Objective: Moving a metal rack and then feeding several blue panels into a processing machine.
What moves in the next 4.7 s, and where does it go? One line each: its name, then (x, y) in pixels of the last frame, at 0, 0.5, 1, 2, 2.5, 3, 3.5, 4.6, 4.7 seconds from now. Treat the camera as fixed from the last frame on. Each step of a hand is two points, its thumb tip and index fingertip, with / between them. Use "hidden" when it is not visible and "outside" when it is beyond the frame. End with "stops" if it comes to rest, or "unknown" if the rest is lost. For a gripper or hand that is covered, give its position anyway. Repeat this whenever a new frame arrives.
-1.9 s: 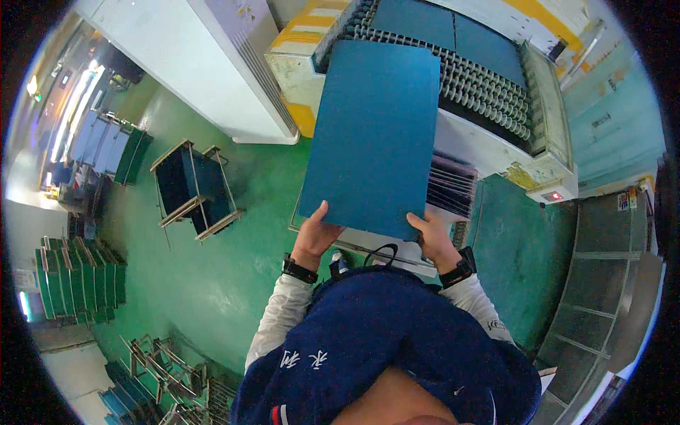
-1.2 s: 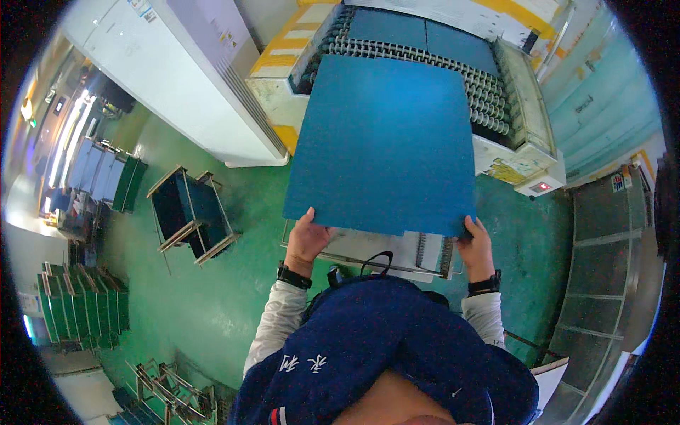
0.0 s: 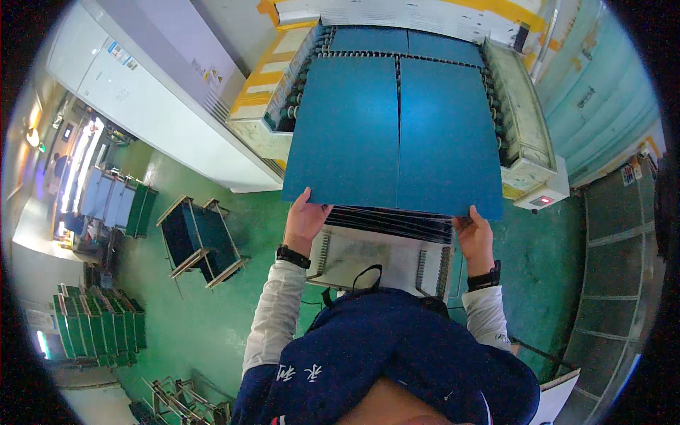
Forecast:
blue panel: (346, 127) (350, 117) (354, 107) (360, 110) stops
blue panel: (447, 133) (449, 126) (450, 118) (450, 107) stops
left hand: (308, 190)/(315, 180) (309, 177)/(315, 170) (306, 174)/(312, 172) (306, 262)/(315, 254) (314, 282)/(321, 276) (316, 282)/(324, 274) (319, 283)/(327, 278) (314, 274)/(323, 269) (314, 274)/(323, 269)
right hand: (474, 208)/(471, 206) (474, 198)/(471, 200) (476, 190)/(472, 195) (394, 242)/(394, 231) (390, 250)/(388, 236) (397, 262)/(390, 250) (392, 270)/(388, 260) (390, 246)/(391, 246) (390, 246)/(392, 246)

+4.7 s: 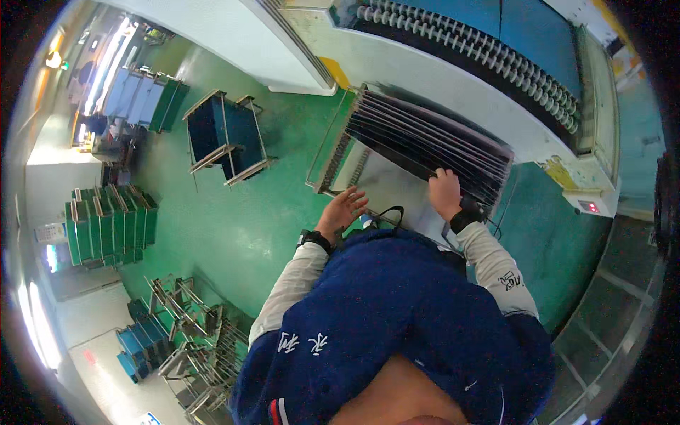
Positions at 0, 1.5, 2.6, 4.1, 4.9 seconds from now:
blue panel: hidden (371, 105) (312, 86) (501, 10) (510, 0)
blue panel with copper back: hidden (419, 103) (577, 103) (534, 82) (539, 72)
left hand: (346, 191)/(356, 187) (352, 176)/(366, 173) (330, 140)/(340, 131) (354, 75)/(363, 72) (367, 53)/(373, 50)
right hand: (434, 183)/(435, 184) (484, 126)/(480, 122) (621, 153)/(619, 141) (529, 152)/(520, 149) (534, 141)/(528, 137)

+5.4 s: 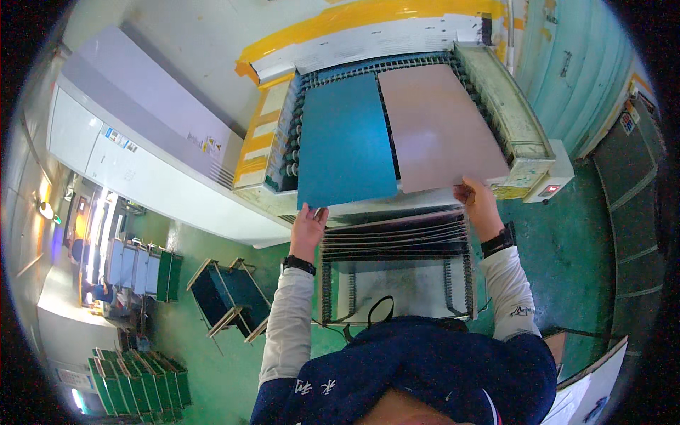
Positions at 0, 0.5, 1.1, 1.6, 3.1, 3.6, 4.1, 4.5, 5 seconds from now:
blue panel: (345, 138) (342, 97) stops
blue panel with copper back: (438, 125) (418, 92) (402, 117) (420, 106) (424, 87) (419, 97) stops
left hand: (305, 205)/(311, 202) (308, 236)/(315, 228) (322, 259)/(328, 251) (323, 276)/(329, 267) (326, 290)/(331, 282) (324, 298)/(329, 290) (344, 302)/(351, 296) (349, 307)/(357, 302) (352, 310)/(359, 304)
right hand: (469, 175)/(465, 176) (476, 155)/(472, 141) (436, 161)/(426, 148) (451, 158)/(445, 145) (434, 132)/(427, 121) (430, 119)/(432, 111) (409, 255)/(406, 247) (416, 271)/(412, 259) (420, 261)/(423, 260)

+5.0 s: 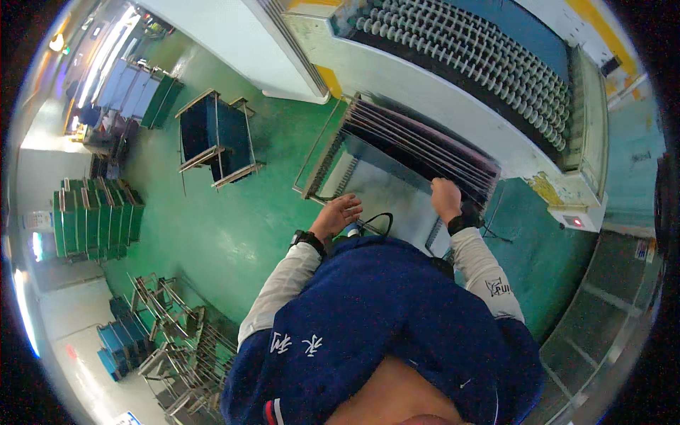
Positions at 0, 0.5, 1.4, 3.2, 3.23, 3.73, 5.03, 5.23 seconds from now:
blue panel: (409, 165) (409, 157) (418, 95) (429, 21) (429, 21) (434, 15) (447, 26) (447, 26)
blue panel: (412, 161) (382, 171) (411, 99) (535, 52) (535, 52) (538, 47) (524, 28) (524, 28)
left hand: (345, 197)/(352, 194) (357, 194)/(364, 192) (347, 171)/(352, 172) (356, 66)/(357, 62) (357, 65)/(357, 61) (362, 63)/(364, 58) (333, 201)/(338, 198) (335, 202)/(339, 198)
right hand: (434, 187)/(436, 188) (462, 173)/(468, 168) (491, 136)/(483, 132) (539, 172)/(534, 172) (541, 172)/(536, 171) (547, 163)/(541, 164) (435, 180)/(437, 168) (437, 184)/(440, 170)

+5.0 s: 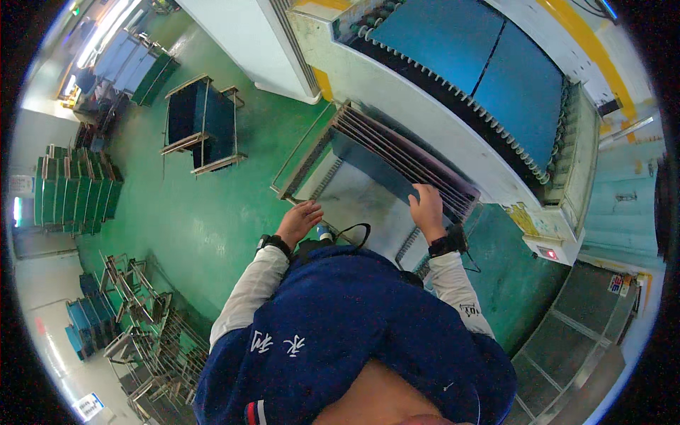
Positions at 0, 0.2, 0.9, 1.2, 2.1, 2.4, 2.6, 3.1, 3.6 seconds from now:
blue panel: (377, 168) (377, 168) (377, 168) (377, 168) (374, 171) (375, 168) (378, 166) (426, 113) (414, 120)
blue panel: hidden hidden hidden hidden (379, 166) (379, 162) (382, 161) (438, 115) (424, 121)
left hand: (308, 205)/(313, 202) (310, 206)/(315, 202) (313, 206)/(318, 205) (313, 209)/(319, 206) (314, 209)/(321, 206) (320, 207)/(326, 204) (323, 204)/(328, 202) (353, 204)/(358, 204) (344, 192)/(345, 193)
right hand: (412, 197)/(416, 185) (414, 201)/(419, 188) (409, 214)/(412, 201) (413, 201)/(419, 187) (412, 200)/(415, 191) (416, 194)/(419, 192) (421, 191)/(424, 190) (484, 173)/(486, 170) (474, 161)/(464, 158)

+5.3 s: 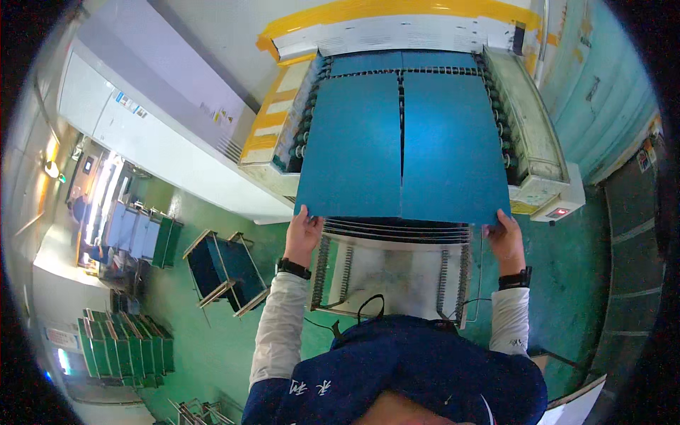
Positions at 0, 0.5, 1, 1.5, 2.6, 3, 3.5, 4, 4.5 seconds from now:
blue panel: (353, 143) (354, 134) (351, 122) stops
blue panel: (453, 146) (455, 135) (459, 141) (421, 105) stops
blue panel stack: hidden hidden hidden (394, 240) (383, 238) (381, 235) (379, 236) (325, 290) (286, 268)
left hand: (303, 207)/(307, 206) (306, 196)/(311, 194) (304, 202)/(310, 199) (324, 279)/(331, 276) (344, 309)/(348, 306) (340, 300)/(348, 298) (289, 268)/(325, 268) (283, 306)/(279, 294) (235, 317)/(246, 307)
right hand: (500, 212)/(496, 213) (500, 201)/(495, 202) (489, 200)/(482, 200) (417, 252)/(419, 240) (417, 253)/(419, 249) (417, 245)/(420, 245) (434, 255)/(433, 252) (395, 287)/(375, 279) (381, 222)/(377, 193)

